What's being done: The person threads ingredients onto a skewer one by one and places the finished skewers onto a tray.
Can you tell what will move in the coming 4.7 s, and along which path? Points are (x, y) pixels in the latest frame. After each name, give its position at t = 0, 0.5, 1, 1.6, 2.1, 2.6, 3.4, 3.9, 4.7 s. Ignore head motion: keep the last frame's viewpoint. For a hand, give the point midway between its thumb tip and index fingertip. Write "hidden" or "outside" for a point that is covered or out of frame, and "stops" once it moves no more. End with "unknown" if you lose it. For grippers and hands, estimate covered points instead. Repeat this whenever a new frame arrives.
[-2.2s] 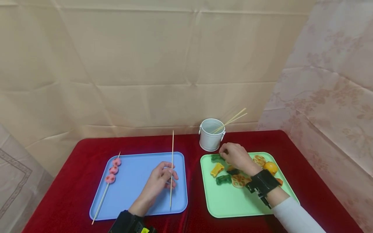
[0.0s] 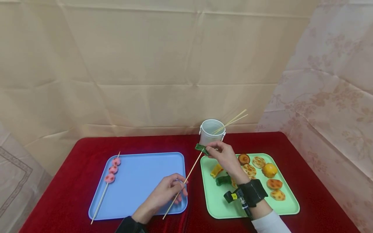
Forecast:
wooden skewer: (184, 182) (187, 179) (187, 176) (186, 172) (185, 172) (183, 172) (180, 174) stops
green pepper piece: (202, 149) (200, 151) (196, 154) (189, 163) (186, 169) (184, 170) (181, 171) stops
yellow pepper piece: (216, 170) (216, 170) (216, 170) (216, 170) (216, 170) (216, 170) (216, 170) (216, 171) (209, 160)
left hand: (187, 185) (190, 180) (190, 177) (188, 175) (187, 174) (184, 176) (182, 178) stops
right hand: (207, 147) (205, 149) (201, 153) (194, 161) (191, 166) (207, 156) (216, 165) (216, 167) (213, 157)

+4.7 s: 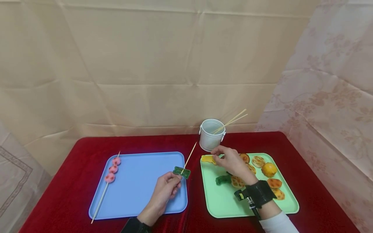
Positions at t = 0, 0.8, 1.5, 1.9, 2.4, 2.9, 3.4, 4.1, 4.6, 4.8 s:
yellow pepper piece: (209, 159) (203, 144) (199, 143) (197, 147) (195, 153) (192, 161) (190, 165) (188, 167) (185, 162) (183, 159)
right hand: (213, 157) (208, 143) (204, 143) (202, 146) (200, 151) (197, 159) (194, 164) (200, 160) (212, 158) (220, 162)

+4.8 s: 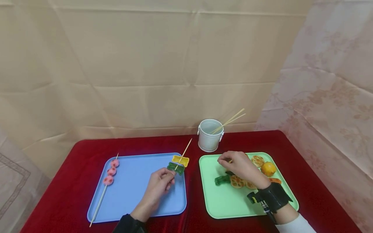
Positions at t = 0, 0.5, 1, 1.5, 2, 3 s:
green pepper piece: (222, 180) (222, 180) (222, 180) (218, 173) (214, 165) (209, 146)
right hand: (219, 163) (224, 174) (225, 176) (222, 171) (219, 163) (216, 145)

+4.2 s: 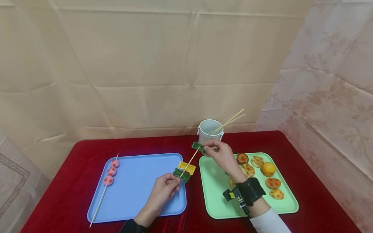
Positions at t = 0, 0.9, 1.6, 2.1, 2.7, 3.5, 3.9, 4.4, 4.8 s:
wooden skewer: (181, 176) (181, 176) (181, 176) (178, 175) (156, 177) (123, 184) (120, 186) (120, 188) (119, 189)
green pepper piece: (181, 175) (182, 175) (182, 175) (179, 173) (158, 174) (125, 177) (123, 178) (122, 180) hidden
yellow pepper piece: (186, 168) (187, 168) (187, 168) (185, 167) (162, 167) (129, 169) (125, 171) stops
green pepper piece: (199, 148) (194, 155) (192, 159) (191, 158) (167, 157) (133, 161) (128, 163) (126, 164) (131, 165)
left hand: (181, 181) (181, 181) (181, 180) (179, 179) (156, 179) (125, 185) (122, 186) (119, 188) (137, 165)
right hand: (205, 147) (200, 155) (197, 159) (200, 155) (202, 154) (201, 155) (201, 155) (201, 156) (204, 153)

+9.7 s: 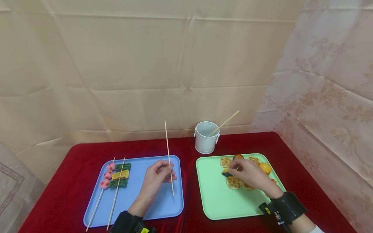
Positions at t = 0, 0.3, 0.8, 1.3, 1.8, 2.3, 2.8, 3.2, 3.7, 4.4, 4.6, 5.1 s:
wooden skewer: (169, 158) (170, 160) (169, 162) (171, 164) (171, 163) (176, 165) (180, 170) (186, 173) (186, 174) (187, 175) (188, 174) (184, 175)
lotus root slice: (233, 183) (233, 183) (233, 183) (233, 182) (233, 180) (223, 162) (219, 152) (219, 151) (217, 152) (211, 157) (209, 156) (207, 150)
left hand: (173, 166) (173, 167) (172, 169) (171, 170) (172, 171) (175, 173) (176, 176) (179, 181) (179, 182) (181, 183) (183, 181) (186, 178)
right hand: (229, 171) (231, 179) (231, 182) (231, 185) (229, 181) (224, 158) (221, 149) (222, 148) (220, 149) (215, 153) (213, 153) (210, 147)

